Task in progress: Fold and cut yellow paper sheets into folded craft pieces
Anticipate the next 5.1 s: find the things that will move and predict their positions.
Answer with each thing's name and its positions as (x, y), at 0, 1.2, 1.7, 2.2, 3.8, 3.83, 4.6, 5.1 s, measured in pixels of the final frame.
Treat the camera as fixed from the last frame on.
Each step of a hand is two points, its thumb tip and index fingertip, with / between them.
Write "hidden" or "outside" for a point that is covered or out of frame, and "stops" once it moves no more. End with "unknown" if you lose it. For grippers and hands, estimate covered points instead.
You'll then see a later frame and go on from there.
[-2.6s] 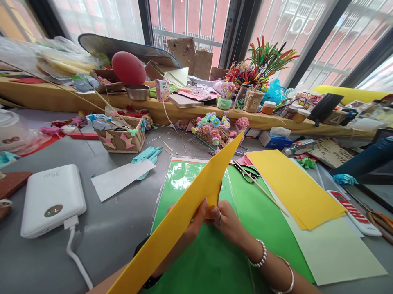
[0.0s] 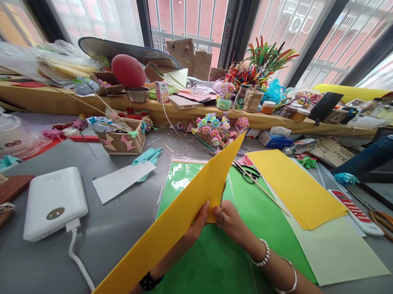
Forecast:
yellow paper square with diagonal crease: (179, 214) (176, 186) (188, 187) (190, 184) (199, 194) (200, 194) (219, 168) (226, 167)
small metal scissors: (222, 196) (235, 188) (244, 173) stops
left hand: (188, 211)/(210, 200) (198, 198)/(197, 186) (182, 194)/(184, 190) (180, 185)/(186, 181) (167, 177)/(179, 182) (167, 177)/(178, 181) (210, 202)/(217, 193) (194, 185)/(201, 182)
right hand: (215, 208)/(209, 229) (231, 195)/(216, 210) (239, 192)/(241, 193) (217, 220)/(216, 182) (230, 191)/(222, 184) (231, 192)/(222, 184) (238, 188)/(237, 174) (236, 187)/(238, 172)

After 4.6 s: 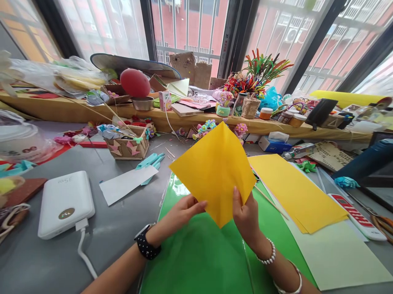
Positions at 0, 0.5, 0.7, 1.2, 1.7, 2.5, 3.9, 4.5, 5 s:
yellow paper square with diagonal crease: (217, 171) (224, 170) (224, 168) (217, 171) (197, 182) (199, 203) (226, 186) (230, 178) (240, 202)
left hand: (209, 203)/(216, 195) (195, 187)/(201, 185) (193, 185)/(199, 184) (190, 183)/(192, 185) (175, 174)/(189, 172) (193, 183)/(195, 175) (228, 147)/(227, 147) (223, 151)/(222, 154) (228, 164)/(229, 180)
right hand: (235, 190)/(235, 177) (234, 189)/(236, 175) (234, 189)/(238, 175) (229, 193)/(229, 176) (220, 201)/(209, 189) (216, 176)/(208, 164) (235, 152)/(239, 140) (245, 157)/(257, 137) (254, 177)/(261, 157)

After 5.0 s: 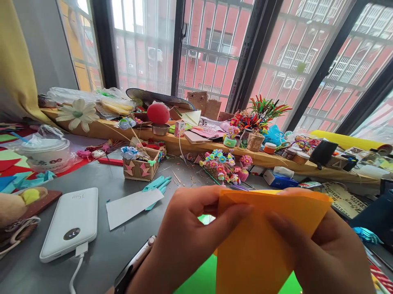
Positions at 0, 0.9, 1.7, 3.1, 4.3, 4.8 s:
yellow paper square with diagonal crease: (258, 243) (267, 254) (265, 254) (264, 248) (252, 244) (252, 243)
left hand: (248, 206)/(248, 220) (253, 221)/(265, 230) (251, 217)/(264, 226) (243, 208)/(245, 216) (233, 181)/(229, 186) (230, 183)/(230, 186)
right hand: (268, 220)/(272, 200) (274, 219)/(294, 217) (272, 213)/(294, 215) (277, 223)/(295, 207) (253, 211)/(257, 197) (252, 210)/(256, 195)

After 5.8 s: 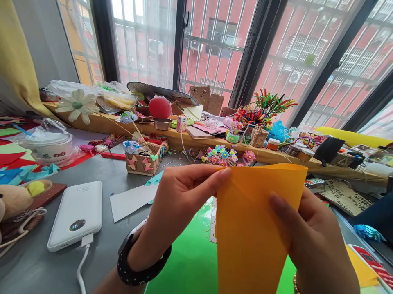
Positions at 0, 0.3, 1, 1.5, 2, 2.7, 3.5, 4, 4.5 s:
yellow paper square with diagonal crease: (255, 233) (253, 230) (251, 228) (251, 228) (251, 228) (251, 228) (248, 218) (248, 230) (242, 222)
left hand: (231, 174)/(237, 168) (231, 172)/(237, 169) (228, 175)/(233, 180) (229, 176)/(234, 178) (228, 175)/(233, 172) (226, 175)/(232, 174) (225, 182)/(229, 181) (229, 189)/(232, 190) (232, 191)/(240, 193)
right hand: (269, 191)/(262, 185) (271, 185)/(263, 180) (270, 186)/(263, 182) (267, 186)/(262, 182) (267, 183)/(261, 181) (266, 186)/(261, 183) (263, 182)/(265, 184) (254, 188)/(255, 187) (254, 193)/(258, 196)

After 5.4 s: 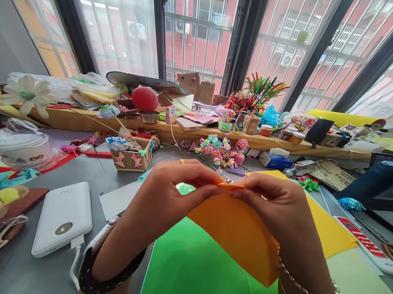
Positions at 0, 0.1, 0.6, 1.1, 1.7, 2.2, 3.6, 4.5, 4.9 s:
yellow paper square with diagonal crease: (238, 229) (238, 228) (231, 228) (234, 203) (226, 208) (229, 215) (215, 224) (216, 229) (219, 230)
left hand: (219, 189)/(223, 188) (219, 187)/(226, 187) (219, 180)/(226, 182) (210, 162)/(209, 149) (210, 153)/(210, 157) (220, 164)/(207, 182) (229, 187)/(234, 185) (226, 194)/(224, 201) (223, 203)/(216, 214)
right hand: (230, 191)/(229, 192) (226, 192)/(225, 192) (226, 190)/(224, 190) (254, 163)/(256, 165) (250, 163)/(248, 160) (248, 163)/(245, 166) (242, 181)/(239, 187) (253, 169)/(251, 176) (256, 168)/(254, 169)

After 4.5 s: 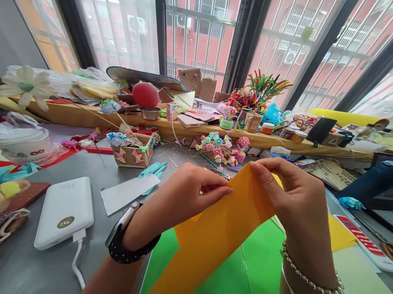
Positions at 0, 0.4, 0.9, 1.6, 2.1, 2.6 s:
yellow paper square with diagonal crease: (218, 225) (220, 226) (219, 219) (225, 163) (227, 159) (223, 155)
left hand: (228, 191)/(226, 198) (225, 200)/(217, 210) (221, 197)/(218, 206) (209, 152)/(212, 149) (209, 153)/(213, 149) (208, 150)/(210, 148)
right hand: (256, 166)/(254, 173) (259, 165)/(256, 166) (256, 163)/(255, 169) (231, 171)/(232, 155) (232, 172)/(234, 157) (231, 169)/(232, 159)

